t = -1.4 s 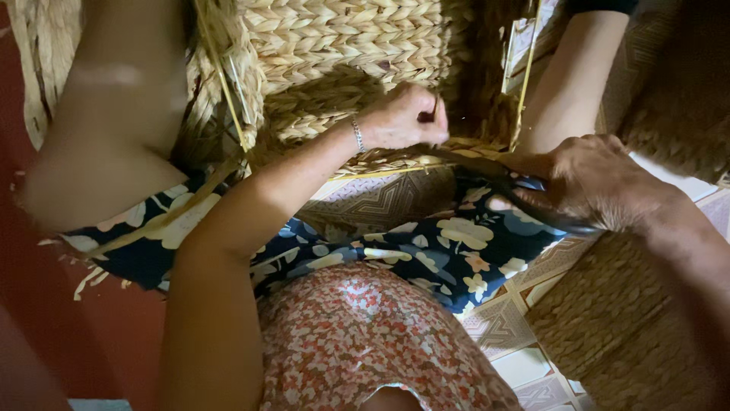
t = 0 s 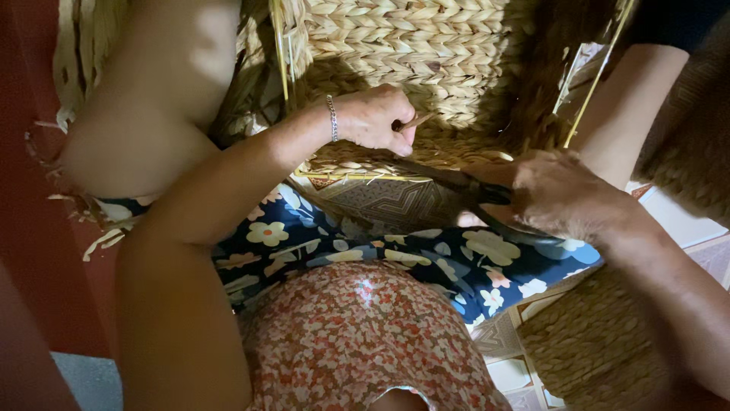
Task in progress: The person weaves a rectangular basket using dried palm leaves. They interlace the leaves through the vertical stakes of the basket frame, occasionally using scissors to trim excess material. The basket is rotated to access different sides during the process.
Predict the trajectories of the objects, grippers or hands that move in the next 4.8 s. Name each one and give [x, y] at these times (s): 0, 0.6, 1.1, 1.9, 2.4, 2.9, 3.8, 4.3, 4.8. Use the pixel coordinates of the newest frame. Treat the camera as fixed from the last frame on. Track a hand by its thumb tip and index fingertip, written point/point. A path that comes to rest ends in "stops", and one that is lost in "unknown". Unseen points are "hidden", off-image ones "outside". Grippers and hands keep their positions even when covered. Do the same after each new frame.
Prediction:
woven rectangular basket with yellow rim: [428, 80] [430, 77] [442, 78] [438, 74] [431, 73] [416, 58] [450, 37] [489, 25] [637, 81]
large black scissors: [479, 191] [470, 197] [565, 191] [562, 184] [488, 184] [580, 226] [688, 327] [615, 292] [591, 291]
left hand: [404, 153]/[402, 146] [409, 150]/[403, 145] [393, 121]/[391, 130] [403, 142]/[391, 146] [406, 142]/[398, 144] [376, 96]/[381, 95] [466, 146]/[478, 141] [580, 153]/[563, 135] [717, 98]/[649, 104]
right hand: [496, 221]/[543, 214] [478, 223]/[533, 223] [564, 230]/[573, 180] [559, 224]/[543, 173] [537, 200]/[551, 191] [548, 252]/[556, 205] [617, 283]/[596, 289] [554, 244]/[564, 244] [545, 238]/[557, 239]

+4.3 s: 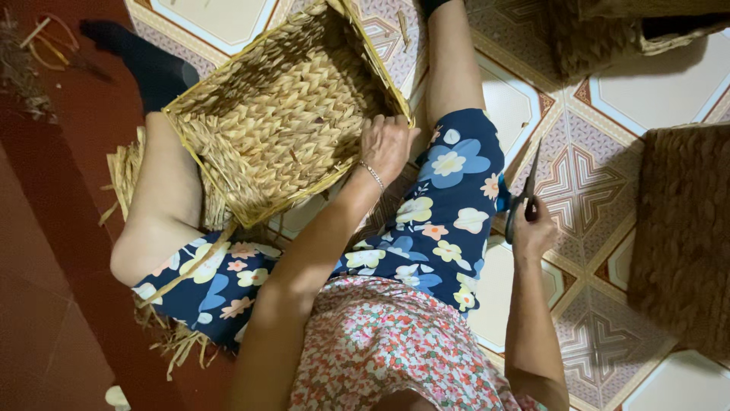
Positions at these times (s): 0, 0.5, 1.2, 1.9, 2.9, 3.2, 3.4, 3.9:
woven rectangular basket with yellow rim: [287, 114] [287, 93] [350, 142] [344, 151] [336, 159] stops
large black scissors: [527, 196] [515, 210] [485, 208] [396, 201] stops
left hand: [422, 126]/[404, 126] [335, 66]/[320, 92] [230, 140]/[239, 115] [313, 173]/[318, 155] [329, 208]/[339, 177] [299, 181]/[307, 161] [304, 188]/[318, 158] [302, 199]/[304, 173]
right hand: [517, 197]/[533, 192] [508, 198]/[527, 191] [431, 171]/[456, 124] [404, 214]/[466, 169] [355, 200]/[356, 185] [355, 202]/[355, 178] [347, 200]/[344, 175] [333, 204]/[320, 177]

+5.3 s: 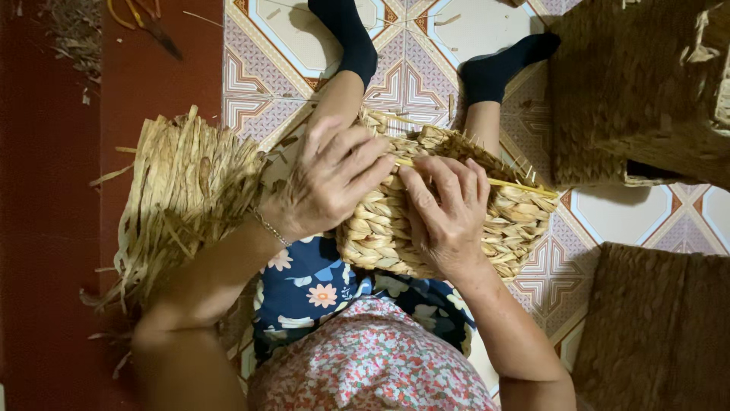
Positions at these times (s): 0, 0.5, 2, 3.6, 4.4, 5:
woven rectangular basket with yellow rim: [439, 200] [438, 198] [414, 162] [406, 152] [443, 146] [445, 143]
left hand: [377, 173]/[391, 153] [356, 171]/[355, 132] [342, 209]/[316, 163] [495, 159]/[487, 160] unknown
right hand: [409, 191]/[405, 164] [404, 194]/[397, 163] [495, 222]/[507, 200] [489, 212]/[515, 183] [524, 185]/[513, 190] [523, 183]/[516, 156]

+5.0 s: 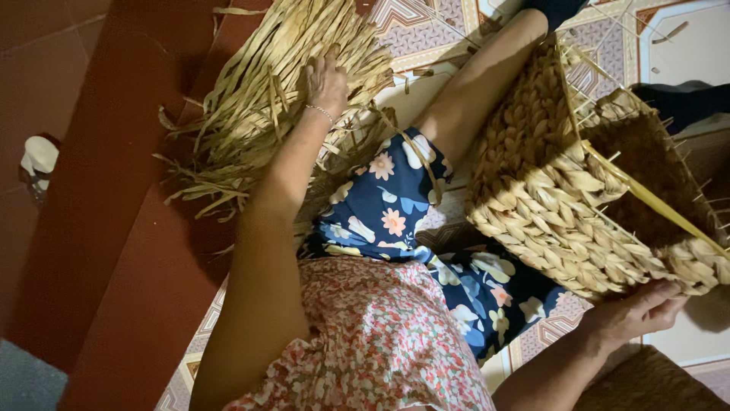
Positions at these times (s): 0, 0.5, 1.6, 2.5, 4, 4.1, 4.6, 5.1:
woven rectangular basket with yellow rim: [587, 183] [601, 181] [628, 207] stops
large black scissors: [648, 341] [648, 341] [648, 341] [566, 320] [526, 340] [545, 345] [565, 344] [628, 394]
long dried palm leaf strip: hidden [378, 58] [567, 227] [593, 248] [589, 236] [587, 242] [588, 242] [607, 276]
left hand: [335, 89]/[341, 77] [362, 68]/[367, 66] [321, 121]/[323, 122] [579, 259]/[585, 257] [554, 253]/[560, 246] [556, 257]/[560, 251] [547, 253]/[549, 250] [437, 128]/[435, 130]
right hand: [676, 290]/[678, 253] [680, 293]/[706, 278] outside [546, 306]/[556, 308] [495, 338]/[508, 305] [507, 340]/[521, 305] [505, 323]/[526, 297] [562, 349]/[569, 351]

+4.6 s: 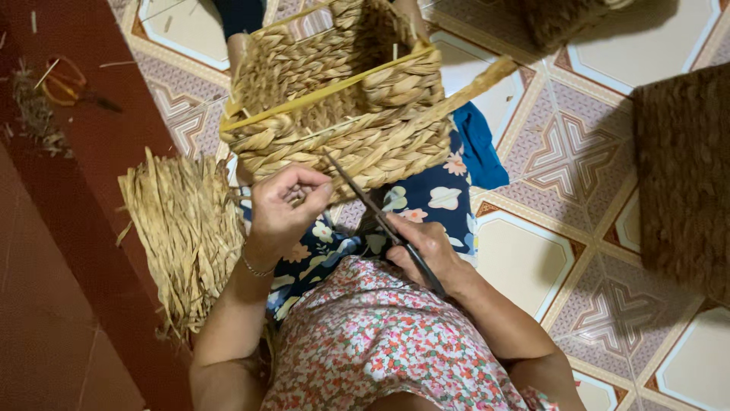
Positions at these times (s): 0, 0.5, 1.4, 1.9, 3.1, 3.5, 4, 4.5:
large black scissors: [390, 228] [536, 190] [519, 194] stops
long dried palm leaf strip: [422, 120] [464, 121] [454, 112] [445, 75] [380, 164] [385, 158] [384, 163] [378, 137]
left hand: [327, 186]/[325, 184] [200, 201]/[202, 203] [193, 164]/[198, 159] [370, 180]/[374, 156] [377, 169]/[370, 163] [378, 170]/[374, 160] [368, 167]/[365, 161] [219, 131]/[232, 125]
right hand: [390, 247]/[384, 215] [506, 202]/[518, 195] [456, 142]/[466, 140] [461, 161]/[473, 163] [393, 173]/[400, 173] [406, 160]/[403, 156] [390, 177]/[397, 172] [564, 127]/[555, 135]

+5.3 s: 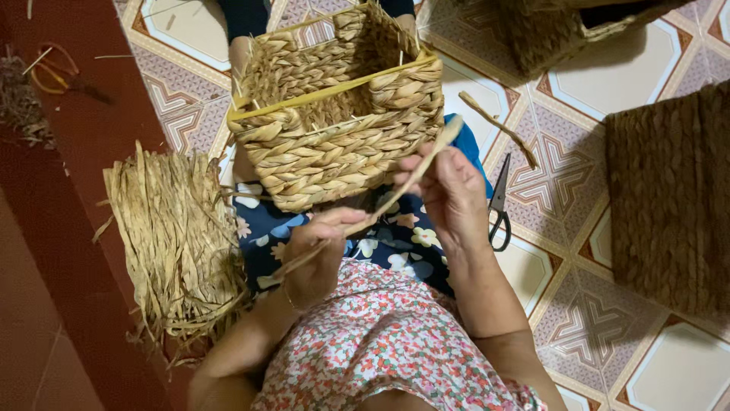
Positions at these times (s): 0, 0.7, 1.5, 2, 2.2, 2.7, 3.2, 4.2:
woven rectangular basket with yellow rim: [339, 108] [339, 108] [350, 114] [354, 117] [353, 111] [351, 110] [352, 116] [347, 123]
long dried palm leaf strip: [376, 213] [472, 111] [471, 72] [426, 104] [422, 107] [408, 107] [397, 105] [411, 117]
left hand: [341, 229]/[344, 222] [280, 185]/[224, 155] [256, 190]/[252, 179] [383, 89]/[370, 70] [396, 91]/[388, 88] [390, 106]/[395, 92] [383, 96]/[399, 100] [373, 107]/[369, 103]
right hand: [447, 155]/[422, 152] [475, 134]/[472, 138] [468, 90]/[467, 88] [433, 118]/[437, 98] [429, 117]/[432, 98] [419, 118]/[416, 96] [407, 123]/[405, 95] [429, 124]/[431, 117]

